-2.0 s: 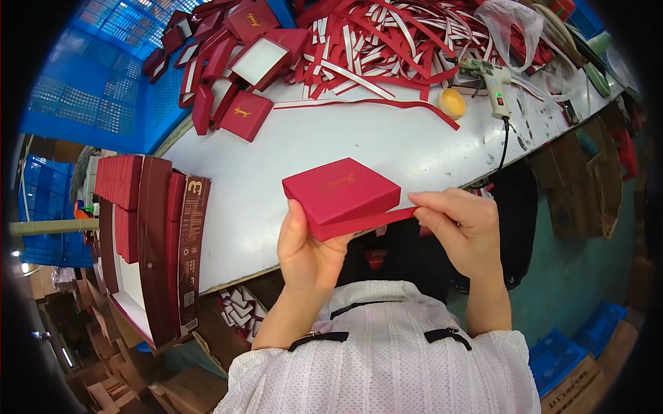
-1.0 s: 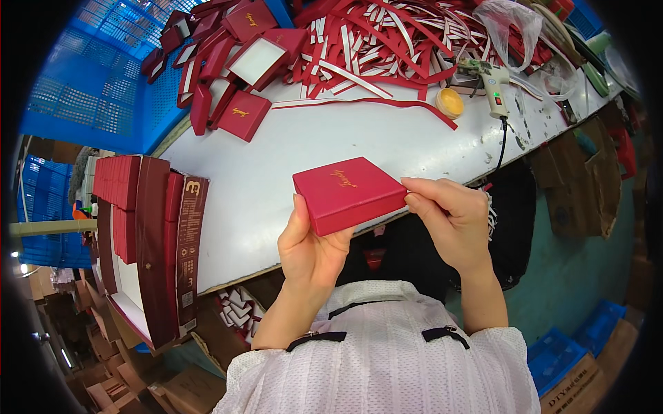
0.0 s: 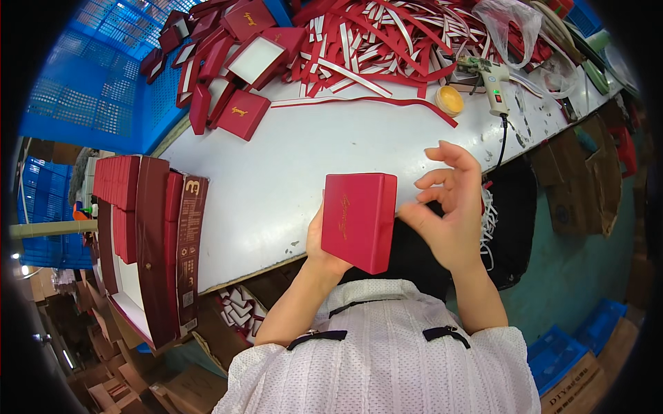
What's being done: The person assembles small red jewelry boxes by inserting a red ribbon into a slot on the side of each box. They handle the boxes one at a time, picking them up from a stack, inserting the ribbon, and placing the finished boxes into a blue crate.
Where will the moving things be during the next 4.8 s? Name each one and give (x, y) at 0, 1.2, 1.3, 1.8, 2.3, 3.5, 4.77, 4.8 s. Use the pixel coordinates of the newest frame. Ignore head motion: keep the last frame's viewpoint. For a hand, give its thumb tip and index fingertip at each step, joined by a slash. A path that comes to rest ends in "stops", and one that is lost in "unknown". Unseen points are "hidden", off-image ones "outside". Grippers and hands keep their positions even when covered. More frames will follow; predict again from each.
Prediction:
red jewelry box lid with gold lettering: (357, 220) (92, 255) (111, 235) hidden hidden hidden hidden hidden
red ribbon strip: (366, 99) (356, 102) (357, 107) (299, 134) (357, 190) (373, 202) (371, 192) (365, 195)
left hand: (325, 193)/(361, 180) (88, 277)/(90, 271) (98, 246)/(107, 244) (144, 211)/(149, 211) (383, 211)/(382, 220) (372, 205)/(371, 220) (343, 238)/(356, 239) (366, 229)/(377, 232)
right hand: (411, 193)/(436, 153) (356, 105)/(355, 95) (359, 110)/(361, 106) (325, 149)/(326, 142) (378, 188)/(379, 174) (384, 225)/(392, 220) (486, 215)/(500, 199) (471, 216)/(483, 194)

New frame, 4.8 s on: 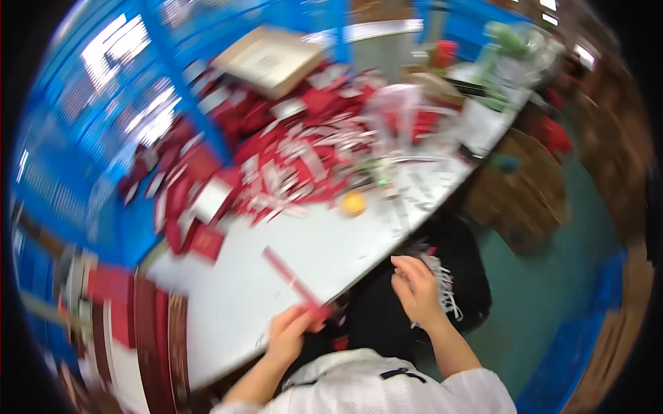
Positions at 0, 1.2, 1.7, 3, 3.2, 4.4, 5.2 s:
red jewelry box lid with gold lettering: (206, 242) (325, 300) (297, 278) (277, 285) (277, 284) (294, 281) (298, 275)
red ribbon strip: (301, 290) (353, 286) (339, 291) (308, 300) (304, 293) (312, 291) (302, 284)
left hand: (309, 314)/(319, 315) (301, 321)/(274, 270) (263, 288)/(273, 271) (263, 294)/(254, 279) (240, 291)/(243, 275) (270, 282)/(280, 269) (277, 282)/(289, 266)
right hand: (392, 282)/(397, 263) (334, 279)/(343, 262) (347, 287)/(339, 286) (333, 293)/(327, 277) (339, 281)/(333, 267) (321, 293)/(319, 276) (328, 288)/(321, 275)

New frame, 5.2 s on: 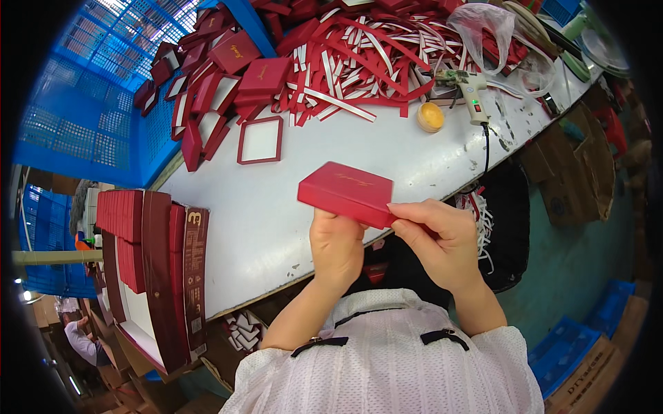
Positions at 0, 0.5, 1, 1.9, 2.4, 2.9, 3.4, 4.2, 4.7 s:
red jewelry box lid with gold lettering: (347, 193) (354, 199) (359, 207) (349, 230) (147, 275) (132, 252) hidden hidden hidden
red ribbon strip: (368, 215) (371, 221) (408, 243) hidden hidden hidden hidden hidden hidden
red ribbon strip: (340, 105) (340, 105) (340, 105) (340, 105) (340, 105) (342, 119) (337, 125) (356, 237) (408, 304)
left hand: (335, 209)/(352, 187) (294, 200)/(320, 190) (315, 197)/(346, 185) (333, 220)/(320, 189) (128, 300)/(138, 290) (118, 260)/(128, 258) (256, 204)/(250, 183) (345, 232)/(356, 233) (363, 237)/(369, 240)
right hand: (402, 225)/(396, 206) (422, 206)/(418, 192) (434, 220)/(438, 195) (356, 233)/(362, 241) (382, 121)/(387, 106) (374, 126)/(381, 118) (359, 144)/(358, 139) (373, 235)/(372, 222) (375, 240)/(381, 237)

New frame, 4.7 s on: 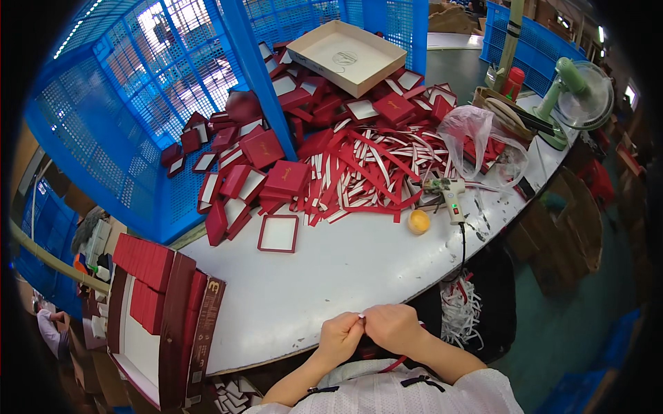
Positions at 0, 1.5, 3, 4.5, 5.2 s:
red jewelry box lid with gold lettering: (278, 233) (278, 233) (308, 243) (335, 303) (329, 295)
red ribbon strip: (394, 363) (327, 347) (394, 317) (362, 324) (352, 311)
left hand: (359, 317)/(364, 321) (222, 313)/(226, 302) (279, 258)/(290, 255) (315, 316)/(325, 296) (330, 307)/(323, 289)
right hand: (369, 320)/(374, 317) (402, 377)/(389, 375) (405, 299)/(401, 305) (367, 336)/(380, 343) (371, 321)/(375, 319)

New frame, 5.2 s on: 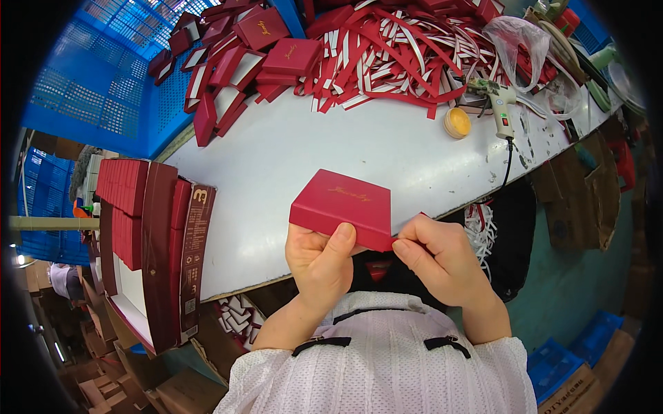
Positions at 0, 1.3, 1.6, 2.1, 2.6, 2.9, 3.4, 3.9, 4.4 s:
red jewelry box lid with gold lettering: (343, 207) (353, 199) (363, 202) (357, 197) (354, 204) (373, 221) (369, 237) (347, 246) (114, 272)
red ribbon strip: (381, 242) (372, 223) (371, 221) (375, 219) (409, 219) (403, 229) (392, 243) hidden hidden
left hand: (344, 225)/(334, 196) (289, 203)/(326, 187) (296, 202)/(336, 180) (298, 197)/(328, 186) (287, 206)/(321, 192) (339, 197)/(378, 183) (338, 210)/(370, 200) (346, 231)/(341, 235) (106, 284)/(112, 274)
right hand: (399, 249)/(404, 246) (427, 211)/(422, 197) (425, 215)/(419, 200) (427, 206)/(426, 193) (445, 213)/(451, 174) (413, 232)/(425, 204) (440, 201)/(441, 179) (356, 244)/(361, 246) (393, 110)/(394, 93)

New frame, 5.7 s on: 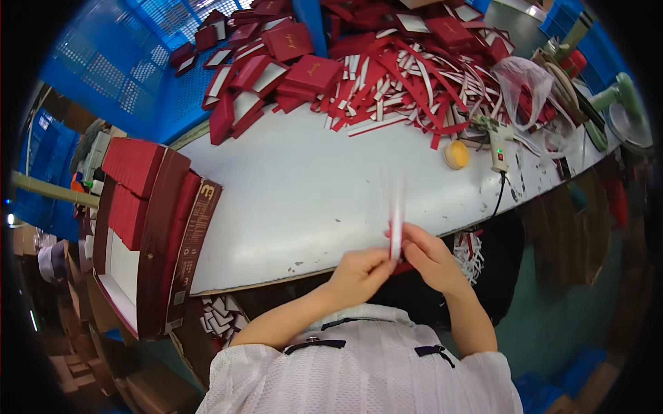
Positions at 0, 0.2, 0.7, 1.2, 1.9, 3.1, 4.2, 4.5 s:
red jewelry box lid with gold lettering: hidden hidden hidden hidden hidden (287, 149) (412, 238) (365, 207)
red ribbon strip: (396, 233) (404, 226) (382, 234) (380, 246) (274, 281) (382, 266) (466, 200) (455, 237)
left hand: (388, 258)/(392, 262) (382, 277)/(381, 275) (367, 239)/(372, 242) (370, 254)/(374, 254) (236, 307)/(247, 296) (250, 160)/(268, 148) (377, 210)/(393, 213) (365, 221)/(369, 197)
right hand: (402, 246)/(390, 241) (397, 227)/(387, 247) (392, 241)/(398, 229) (430, 243)/(425, 237) (492, 246)/(508, 234) (383, 272)/(374, 303) (448, 235)/(460, 219) (450, 248)/(437, 272)

